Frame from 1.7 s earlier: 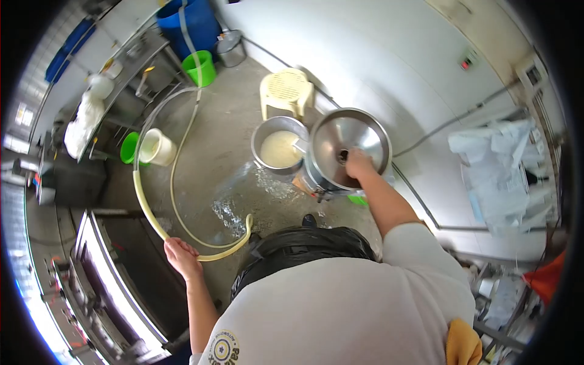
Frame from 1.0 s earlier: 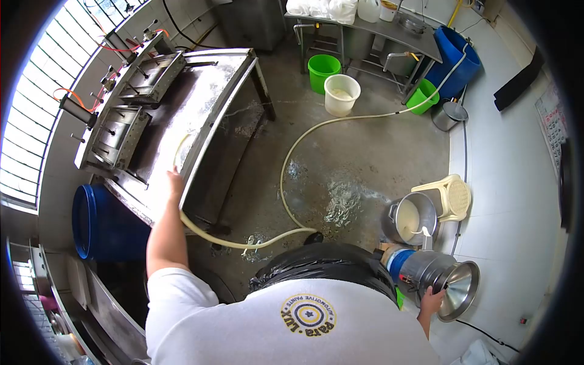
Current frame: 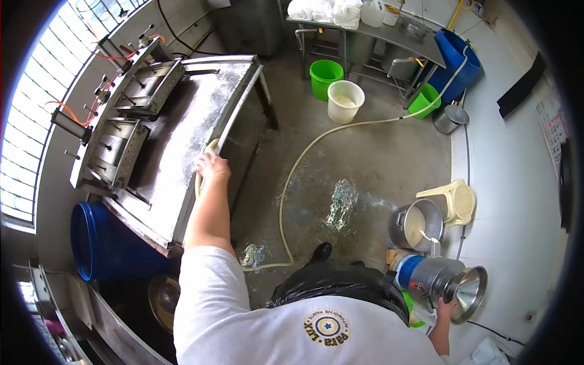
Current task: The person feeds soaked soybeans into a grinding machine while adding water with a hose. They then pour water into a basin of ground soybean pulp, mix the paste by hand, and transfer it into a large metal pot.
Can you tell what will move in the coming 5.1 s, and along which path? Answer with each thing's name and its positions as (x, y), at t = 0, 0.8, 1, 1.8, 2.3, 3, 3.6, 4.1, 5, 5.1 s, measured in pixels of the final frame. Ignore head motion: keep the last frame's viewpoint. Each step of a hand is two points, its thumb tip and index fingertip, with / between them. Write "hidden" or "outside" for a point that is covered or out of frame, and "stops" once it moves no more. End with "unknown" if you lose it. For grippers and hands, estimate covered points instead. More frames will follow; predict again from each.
pale yellow water hose: (255, 268) (391, 309) stops
translucent plastic bag: hidden (439, 320) (439, 320) (427, 294) (423, 298) (425, 300) (434, 315) (428, 305) (427, 299) (427, 299)
left hand: (225, 159)/(212, 153) (440, 286)/(442, 277) (457, 314)/(464, 306) (453, 324)/(458, 313) (452, 320)/(456, 309) stops
right hand: (439, 299)/(457, 296) (441, 304)/(455, 303) (449, 315)/(460, 314) (422, 319)/(425, 312) (420, 322)/(416, 320) (437, 313)/(434, 313) (445, 327)/(444, 327) (427, 328)/(423, 329) (425, 321)/(424, 319) (420, 320)/(417, 318)

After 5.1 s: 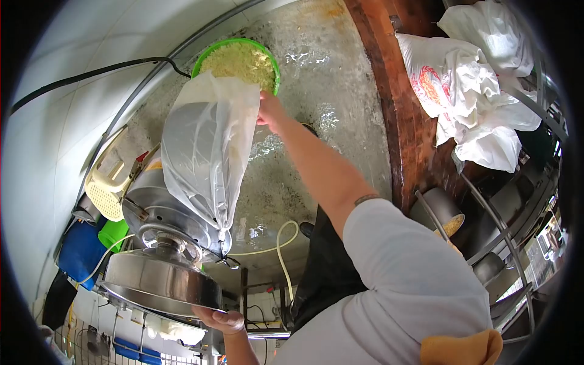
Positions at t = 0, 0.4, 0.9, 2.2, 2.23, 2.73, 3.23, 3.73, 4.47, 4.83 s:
pale yellow water hose: (282, 263) (282, 263) (282, 263) (282, 263) (282, 263) (282, 263) (282, 263) (291, 339) outside outside
green bucket of soybean pulp: (237, 67) (239, 71) (252, 81) (274, 125) (274, 120) (284, 133) (305, 171) (305, 171) (305, 171) hidden
left hand: (214, 313)/(193, 292) (212, 316)/(195, 295) (207, 317)/(192, 304) (209, 312)/(201, 294) (209, 313)/(200, 294) (217, 316)/(201, 311) (290, 292)/(291, 290) (294, 337)/(297, 327) (286, 361)/(288, 358) outside
right hand: (249, 99)/(250, 98) (267, 90)/(280, 77) (278, 105)/(286, 90) (297, 118)/(306, 101) (301, 122)/(311, 106) (304, 161)/(312, 149) (319, 232)/(322, 224) (318, 278)/(320, 276) (324, 274)/(331, 269) (207, 310)/(208, 304)

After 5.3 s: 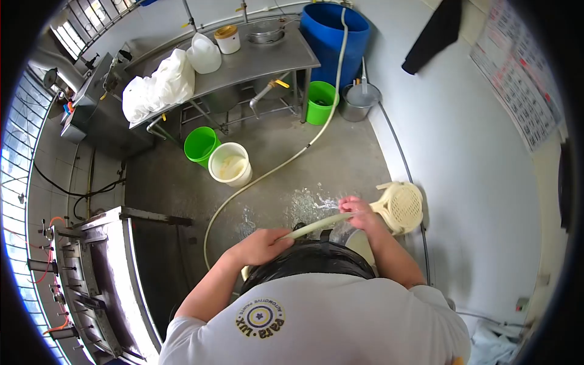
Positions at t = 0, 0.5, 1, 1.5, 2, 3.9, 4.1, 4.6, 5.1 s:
pale yellow water hose: (245, 272) (252, 174) (275, 113) (277, 96) (279, 109) (247, 127) (239, 98) (251, 120) (313, 238)
empty green bucket: (320, 102) (320, 102) (320, 102) (320, 102) (320, 102) (380, 196) (335, 270) (250, 346) outside
metal ladle: hidden hidden (325, 81) (323, 85) (360, 86) hidden hidden hidden hidden
left hand: (291, 241)/(290, 239) (271, 82)/(265, 90) (281, 53)/(276, 55) (283, 53)/(276, 53) (282, 53)/(276, 53) (269, 61)/(267, 61) (274, 71)/(272, 69) (298, 141)/(297, 138) (331, 279)/(336, 276)
right hand: (343, 204)/(341, 202) (356, 105)/(354, 108) (326, 100)/(330, 100) (318, 97)/(321, 100) (370, 104)/(371, 106) (376, 230)/(372, 238) (327, 291)/(321, 295) (247, 355)/(243, 354) outside

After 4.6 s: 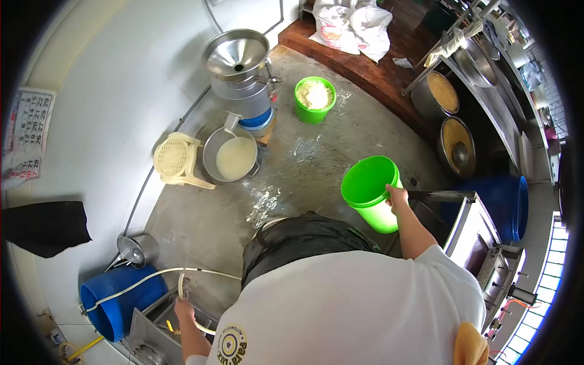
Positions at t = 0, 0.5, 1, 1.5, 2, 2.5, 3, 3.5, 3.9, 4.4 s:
pale yellow water hose: (208, 331) (252, 208) (274, 153) (249, 131) (302, 114) (308, 102) (305, 103) (308, 102) (310, 102) (314, 109)
empty green bucket: (373, 193) (398, 120) (368, 52) (339, 35) (277, 56) (283, 69) stops
left hand: (183, 298)/(184, 299) (254, 187)/(250, 183) (266, 137)/(263, 138) (290, 120)/(286, 127) (343, 101)/(341, 108) (340, 88)/(336, 91) (341, 88)/(335, 90) (338, 89)/(334, 92) (338, 87)/(335, 91) (343, 93)/(340, 96)
right hand: (386, 185)/(389, 188) (381, 116)/(394, 115) (345, 64)/(353, 58) (331, 40)/(340, 37) (287, 55)/(289, 53) (316, 92)/(304, 94) (315, 98)/(311, 99) (316, 97)/(315, 100) (317, 94)/(320, 93) (299, 100)/(296, 94)

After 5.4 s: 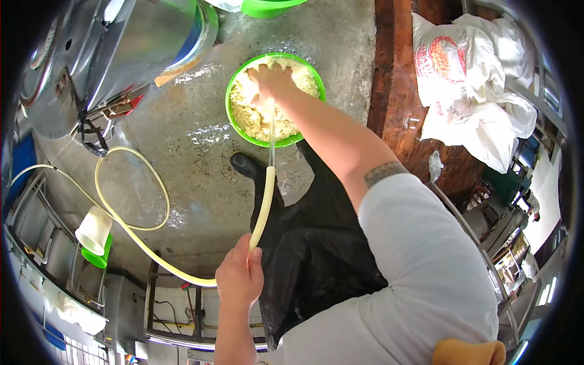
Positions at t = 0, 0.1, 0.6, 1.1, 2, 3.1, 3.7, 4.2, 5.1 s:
pale yellow water hose: (151, 254) (153, 243) (154, 242) (151, 249) (139, 275) (143, 279) (149, 296) outside (250, 354)
left hand: (257, 250)/(248, 236) (256, 243)/(247, 230) (265, 245)/(256, 232) (262, 247)/(255, 237) (249, 266)/(242, 256) (254, 264)/(247, 254) (260, 268)/(253, 256) (265, 343)/(262, 331) (225, 356)/(228, 353)
right hand: (255, 103)/(257, 78) (258, 98)/(258, 79) (273, 96)/(288, 70) (278, 133)/(280, 102) (260, 122)/(260, 120) (277, 99)/(285, 101) (266, 112)/(274, 81) (263, 156)/(271, 161) (283, 176)/(291, 160)

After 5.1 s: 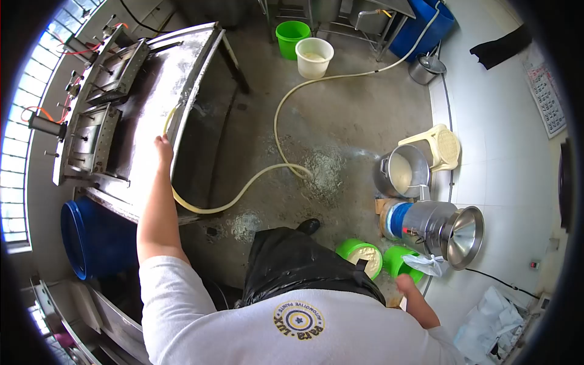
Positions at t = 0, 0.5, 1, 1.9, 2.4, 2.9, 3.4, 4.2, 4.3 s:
pale yellow water hose: (219, 209) (227, 197) (408, 223) stops
left hand: (166, 133)/(164, 138) (170, 112)/(163, 114) (357, 232)/(356, 231) (438, 235)/(437, 232) (449, 233)/(448, 232) (438, 236)/(436, 238) (439, 235)/(438, 233) (362, 255)/(359, 250) (354, 255)/(352, 250)
right hand: (394, 283)/(397, 285) (381, 316)/(381, 314) (378, 275)/(377, 275) (446, 242)/(445, 239) (453, 243)/(454, 241) (448, 240)/(449, 239) (445, 246)/(444, 245) (387, 276)/(386, 277) (376, 276)/(376, 276)

